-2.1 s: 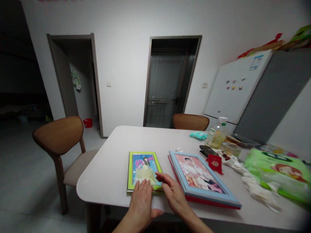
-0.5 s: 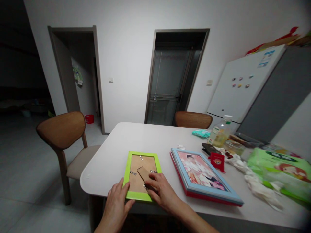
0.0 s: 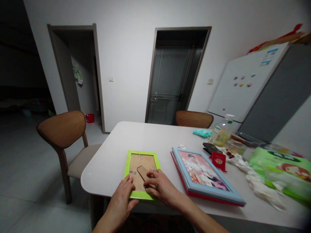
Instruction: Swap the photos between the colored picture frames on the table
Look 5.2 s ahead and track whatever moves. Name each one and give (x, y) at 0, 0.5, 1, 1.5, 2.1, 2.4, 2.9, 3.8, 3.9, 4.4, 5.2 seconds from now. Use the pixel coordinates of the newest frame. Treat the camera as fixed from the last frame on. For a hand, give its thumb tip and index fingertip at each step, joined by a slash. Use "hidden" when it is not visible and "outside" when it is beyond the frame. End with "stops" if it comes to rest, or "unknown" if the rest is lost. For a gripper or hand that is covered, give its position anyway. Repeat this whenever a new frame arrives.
green picture frame: (142, 174) (143, 174) (144, 175) (144, 175) (144, 174) (147, 173) (149, 174) (148, 173) (150, 172) (149, 171) (148, 175)
brown backing board with stand: (142, 173) (144, 171) (141, 173) (142, 173) (142, 173) (146, 172) (148, 169) (114, 171) (114, 171) (106, 173) (106, 173)
left hand: (133, 200)/(137, 188) (131, 200)/(135, 180) (131, 200)/(135, 181) (130, 201)/(134, 181) (131, 201)/(134, 181) (134, 199)/(137, 179) (138, 195)/(137, 173) (103, 171)/(104, 166) (103, 171)/(103, 165) (157, 187)/(157, 170) (113, 177)/(112, 165)
right hand: (147, 189)/(144, 187) (133, 171)/(131, 171) (150, 170)/(146, 167) (149, 163)/(146, 164) (142, 158)/(138, 157) (147, 169)/(147, 163) (150, 173)/(147, 165) (164, 172)/(163, 160) (164, 171)/(164, 159) (162, 167)/(164, 154) (164, 171)/(165, 161)

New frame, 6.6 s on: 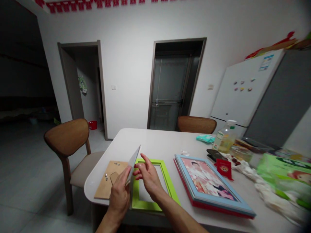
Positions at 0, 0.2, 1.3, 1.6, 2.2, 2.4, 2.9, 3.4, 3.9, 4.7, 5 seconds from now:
brown backing board with stand: (112, 179) (112, 179) (112, 179) (112, 179) (115, 181) (113, 181) (127, 175) (152, 180) stops
beige paper insert with couple picture: hidden (136, 168) (152, 180) (153, 180) (153, 181) (153, 181) (153, 181) hidden hidden hidden hidden
left hand: (128, 182)/(132, 169) (134, 175)/(135, 170) (142, 203)/(145, 186) (144, 203)/(146, 189) (113, 206)/(115, 187) (104, 204)/(107, 187) (128, 195)/(128, 179) (149, 200)/(149, 190) (148, 212)/(148, 201) (148, 212)/(148, 201) (147, 212)/(148, 194)
right hand: (139, 166)/(141, 155) (148, 171)/(146, 166) (161, 171)/(158, 165) (159, 172)/(158, 166) (134, 185)/(133, 177) (116, 203)/(119, 188) (146, 191)/(139, 179) (165, 195)/(159, 185) (163, 184)/(158, 178) (162, 186)/(158, 179) (160, 202)/(152, 202)

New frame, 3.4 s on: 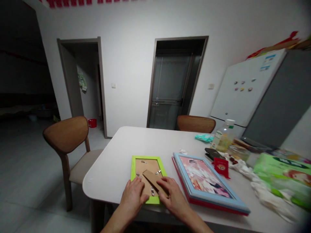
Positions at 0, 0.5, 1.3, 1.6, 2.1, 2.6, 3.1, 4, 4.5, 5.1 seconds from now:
green picture frame: (149, 179) (148, 179) (150, 180) (150, 179) (150, 179) (149, 179) (149, 180) (148, 182) (152, 185) (147, 177)
brown backing board with stand: (148, 176) (147, 176) (148, 178) (148, 177) (148, 177) (146, 177) (146, 177) (145, 180) (152, 183) (153, 177)
left hand: (146, 196)/(147, 187) (145, 207)/(145, 197) (145, 208)/(145, 198) (144, 207)/(145, 190) (144, 207)/(145, 193) (142, 206)/(144, 189) (142, 206)/(144, 187) (139, 213)/(142, 188) (149, 219)/(152, 197) (155, 205)/(154, 182)
right hand: (162, 192)/(156, 182) (160, 181)/(156, 176) (160, 183)/(155, 176) (157, 198)/(149, 198) (148, 191)/(147, 194) (147, 184)/(143, 184) (140, 179)/(140, 183) (147, 161)/(148, 162) (153, 158)/(152, 162) (160, 162)/(158, 158)

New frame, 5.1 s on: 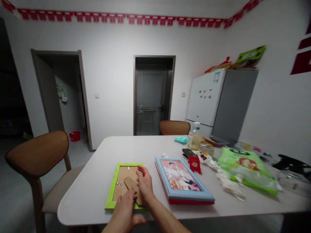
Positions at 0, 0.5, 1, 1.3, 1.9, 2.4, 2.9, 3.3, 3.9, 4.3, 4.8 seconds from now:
green picture frame: (128, 185) (123, 180) (156, 161) (182, 170) (163, 169) (132, 158) (126, 164) (126, 164) (126, 164) (128, 159) (131, 171)
brown backing board with stand: (128, 183) (125, 177) hidden hidden hidden hidden hidden hidden hidden hidden hidden
photo of girl in green dress: hidden hidden (156, 159) (181, 167) (162, 167) (132, 156) (126, 163) (126, 163) (126, 163) (128, 157) (131, 169)
light blue picture frame: (181, 177) (181, 177) (181, 177) (181, 177) (166, 188) (133, 173) (131, 156) stops
red picture frame: (189, 203) (189, 203) (189, 203) (189, 203) (166, 192) (133, 176) (124, 177) stops
left hand: (137, 213)/(136, 190) (125, 195)/(130, 183) (147, 168)/(140, 160) (168, 186)/(166, 177) (146, 193)/(146, 171) (117, 179)/(118, 163) (126, 150)/(117, 133) (134, 153)/(127, 139) (119, 137)/(127, 155) (126, 156)/(130, 169) (130, 176)/(131, 174)
right hand: (140, 168)/(139, 164) (150, 173)/(149, 168) unknown

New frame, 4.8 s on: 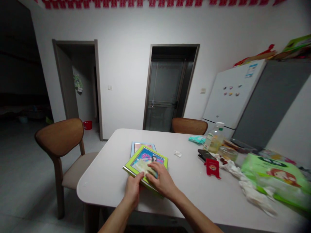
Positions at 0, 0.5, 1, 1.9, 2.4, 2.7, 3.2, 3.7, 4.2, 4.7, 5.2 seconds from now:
green picture frame: (147, 166) (169, 186) (152, 203) (151, 192) (149, 192) (149, 192) (149, 192) (150, 192) (151, 192) (152, 195) (152, 194)
brown backing board with stand: hidden hidden (152, 200) (150, 190) (147, 189) (145, 190) (147, 189) (146, 188) (150, 191) (149, 189) (122, 184)
left hand: (145, 170)/(145, 168) (160, 207)/(167, 193) outside/(168, 218) (135, 198)/(133, 181) (133, 198)/(133, 183) (133, 197)/(133, 183) (133, 197)/(134, 183) (133, 197)/(133, 182) (133, 198)/(134, 183) (138, 195)/(136, 184) (115, 180)/(115, 184)
right hand: (147, 176)/(146, 169) (184, 170)/(182, 161) (166, 189)/(164, 177) (162, 184)/(157, 182) (147, 174)/(146, 174) (144, 172)/(143, 170) (135, 186)/(136, 184) (149, 201)/(143, 194) (151, 202)/(147, 193) (154, 192)/(149, 183) (158, 184)/(157, 175)

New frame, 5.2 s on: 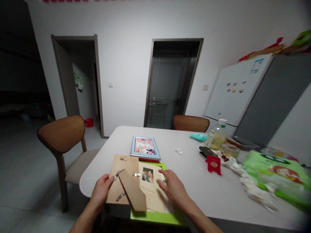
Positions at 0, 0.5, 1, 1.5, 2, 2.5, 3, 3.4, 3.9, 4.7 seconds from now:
green picture frame: (154, 190) (152, 189) (157, 193) (162, 191) (162, 187) (161, 192) (161, 192) (161, 194) (156, 190) (156, 190)
brown backing board with stand: (124, 180) (115, 179) (112, 180) stops
photo of girl in green dress: hidden hidden hidden hidden hidden (132, 184) (133, 184) (140, 178) (162, 172) (160, 174)
beige paper insert with couple picture: (153, 187) (149, 183) (155, 189) (161, 188) (151, 176) (120, 176) (122, 174) (126, 158) (157, 205) (170, 175)
left hand: (117, 176)/(117, 180) (106, 175)/(106, 178) (104, 176)/(103, 170) (152, 213)/(149, 189) (148, 196)/(151, 177) (119, 195)/(116, 181) (124, 188)/(124, 181) (123, 173)/(124, 169) (141, 182)/(140, 176) (140, 185)/(141, 179)
right hand: (159, 181)/(158, 172) (146, 198)/(145, 190) (159, 191)/(158, 192) (172, 178)/(171, 168) (169, 174)/(172, 163) (174, 179)/(173, 170) (174, 179)/(172, 170) (171, 179)/(168, 171) (159, 171)/(154, 162) (164, 170)/(155, 163)

